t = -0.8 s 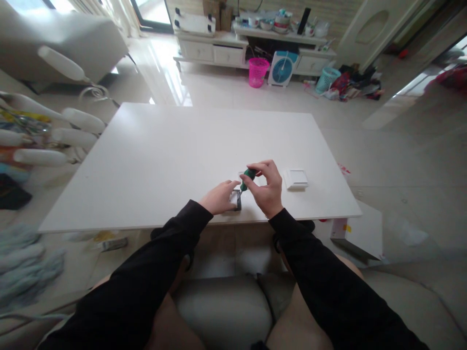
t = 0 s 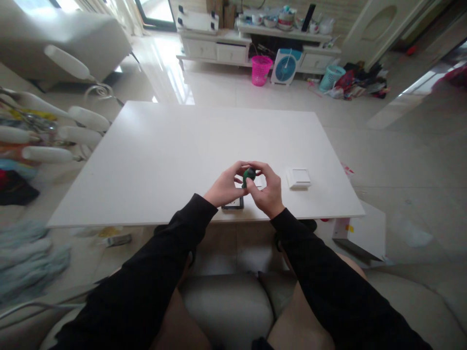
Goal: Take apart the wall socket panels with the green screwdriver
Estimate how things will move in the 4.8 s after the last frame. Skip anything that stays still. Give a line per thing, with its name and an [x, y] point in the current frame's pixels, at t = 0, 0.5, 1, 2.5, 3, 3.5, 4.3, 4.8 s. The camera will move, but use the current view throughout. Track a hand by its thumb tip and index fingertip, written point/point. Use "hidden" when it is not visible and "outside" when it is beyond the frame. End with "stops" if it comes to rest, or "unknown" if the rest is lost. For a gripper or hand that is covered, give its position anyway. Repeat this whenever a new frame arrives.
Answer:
green screwdriver: [248, 177] [247, 176] [245, 176] [240, 176] [250, 177] [252, 175] [270, 174] [268, 172]
left hand: [250, 189]/[254, 170] [250, 191]/[254, 175] [248, 191]/[252, 180] unknown
right hand: [248, 179]/[246, 167] [243, 179]/[246, 163] [245, 182]/[245, 165] [236, 182]/[246, 166] [237, 180]/[247, 167] [240, 173]/[247, 166] [263, 167]/[269, 160] [260, 166]/[266, 160]

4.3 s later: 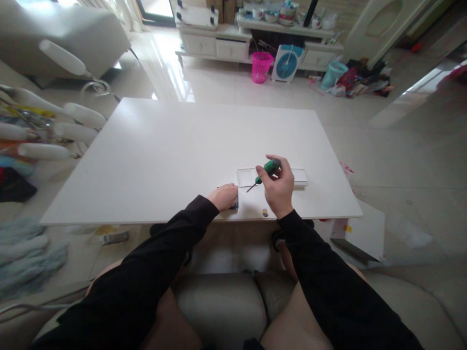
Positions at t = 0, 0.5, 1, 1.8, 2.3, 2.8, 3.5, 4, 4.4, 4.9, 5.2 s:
green screwdriver: [265, 173] [263, 172] [263, 172] [262, 172] [262, 173] [263, 172] [264, 172] [264, 172] [258, 175] [265, 175] [270, 184]
dark-framed socket module: [234, 203] [234, 203] [234, 203] [234, 203] [234, 203] [234, 203] [234, 203] [234, 203] [234, 203] [234, 203] [226, 197]
left hand: [236, 195]/[234, 198] [237, 196]/[236, 197] [240, 200]/[237, 198] [235, 196]/[240, 196] [236, 200]/[242, 196] [236, 196]/[245, 193] [234, 194]/[243, 192] [234, 194]/[243, 193] [240, 178]/[236, 171] [231, 203]/[230, 182] [224, 213]/[228, 192]
right hand: [257, 166]/[265, 159] [255, 165]/[262, 159] [255, 166]/[262, 160] [255, 164]/[262, 161] [256, 164]/[263, 161] [256, 163]/[263, 161] [258, 163]/[265, 161] [259, 162]/[265, 161] [246, 174]/[250, 172] [258, 179]/[256, 176] [267, 189]/[266, 188]

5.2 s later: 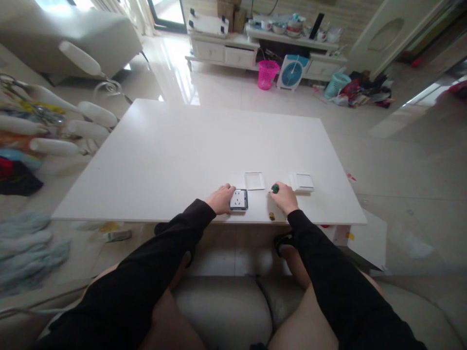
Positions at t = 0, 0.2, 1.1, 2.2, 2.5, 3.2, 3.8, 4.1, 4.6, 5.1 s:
green screwdriver: [276, 189] [275, 192] [276, 179] [278, 179] [278, 179] [272, 183] [263, 190] stops
dark-framed socket module: [239, 198] [244, 201] [250, 202] [256, 203] [259, 196] [252, 194] stops
left hand: [230, 215]/[235, 195] [235, 215]/[239, 198] [242, 218]/[246, 193] [251, 210]/[257, 200] [248, 196]/[250, 200] [241, 189]/[240, 187] [240, 186]/[242, 182] stops
right hand: [273, 193]/[271, 192] [272, 195]/[271, 195] [268, 180]/[268, 178] [271, 178]/[271, 178] [271, 178]/[271, 178] [265, 184]/[266, 185] [249, 194]/[259, 195] [248, 194]/[258, 192] [249, 192]/[259, 193] [252, 190]/[258, 192]

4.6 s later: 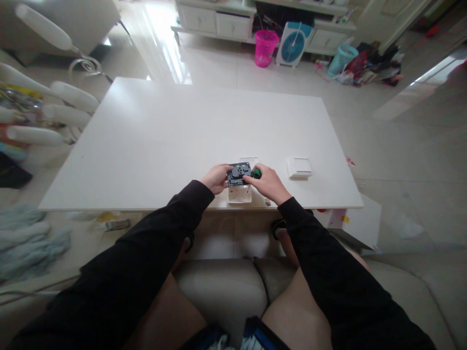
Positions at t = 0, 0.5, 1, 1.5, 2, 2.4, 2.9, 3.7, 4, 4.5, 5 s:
green screwdriver: [257, 174] [257, 173] [256, 174] [256, 174] [261, 172] [261, 172] [271, 176] [251, 180] [259, 169] [270, 165] [268, 170]
dark-framed socket module: [239, 174] [239, 174] [241, 175] [242, 176] [242, 174] [241, 173] [229, 159] [229, 159] [231, 164] [246, 162] [251, 172]
left hand: [235, 170]/[236, 167] [236, 171]/[235, 168] [237, 172]/[236, 168] [238, 173]/[238, 168] [238, 173]/[237, 168] [235, 170]/[234, 166] [223, 156]/[221, 153] [222, 155]/[220, 154] [232, 162]/[235, 160] [240, 163]/[248, 169] [229, 186]/[231, 187]
right hand: [244, 177]/[254, 179] [246, 175]/[253, 177] [247, 181]/[253, 180] [248, 181]/[253, 180] [254, 178]/[257, 177] [254, 177]/[256, 178] [269, 181]/[269, 180] [249, 185]/[248, 184] [240, 175]/[244, 158] [251, 162]/[257, 164] [257, 172]/[258, 173]

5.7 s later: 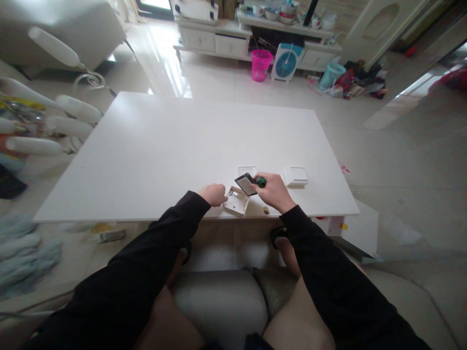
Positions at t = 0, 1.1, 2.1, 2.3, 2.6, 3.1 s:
green screwdriver: [261, 183] [233, 200] [254, 188] [256, 184] [263, 176] [244, 187]
dark-framed socket module: [247, 185] [228, 196] [238, 204] [239, 204] [232, 196] [229, 189]
white socket back box: [236, 201] [228, 206] [241, 202] [241, 203] [236, 196] [230, 192]
white socket cover frame: [247, 171] [247, 171] [252, 180] [252, 181] [246, 175] [232, 188]
left hand: [225, 200]/[224, 200] [224, 202]/[228, 194] [234, 208]/[239, 194] [233, 207]/[239, 192] [225, 202]/[235, 180] [221, 193]/[228, 173]
right hand: [252, 184]/[251, 185] [229, 204]/[232, 201] [252, 189]/[253, 189] [255, 187]/[255, 187] [256, 180]/[256, 178] [234, 188]/[239, 189]

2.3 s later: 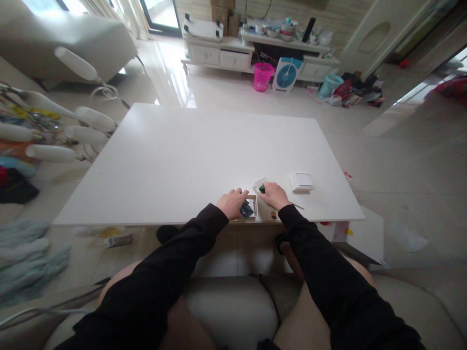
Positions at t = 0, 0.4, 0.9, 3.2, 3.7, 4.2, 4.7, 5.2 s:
green screwdriver: [263, 190] [271, 181] [253, 192] hidden [307, 183] [255, 194] [257, 204] [259, 205]
dark-framed socket module: [247, 209] [240, 201] [237, 194] [179, 155] stops
white socket back box: [249, 207] [244, 201] [238, 197] [180, 164] stops
white socket cover frame: [261, 186] [259, 180] [244, 192] [179, 156] stops
white switch panel with box: [301, 182] [301, 182] [301, 182] [301, 182] [299, 183] [249, 194] [235, 202] [240, 199]
white switch cover frame: [304, 179] [304, 179] [304, 179] [304, 179] [301, 180] [249, 191] [235, 200] [242, 198]
left hand: [242, 211]/[247, 197] [234, 207]/[243, 185] [230, 198]/[236, 178] [232, 181]/[237, 180] [241, 196]/[245, 194] [238, 207]/[237, 195] [222, 208]/[239, 190] [238, 210]/[239, 196]
right hand: [262, 192]/[262, 192] [265, 185]/[265, 183] [244, 193]/[248, 194] unknown

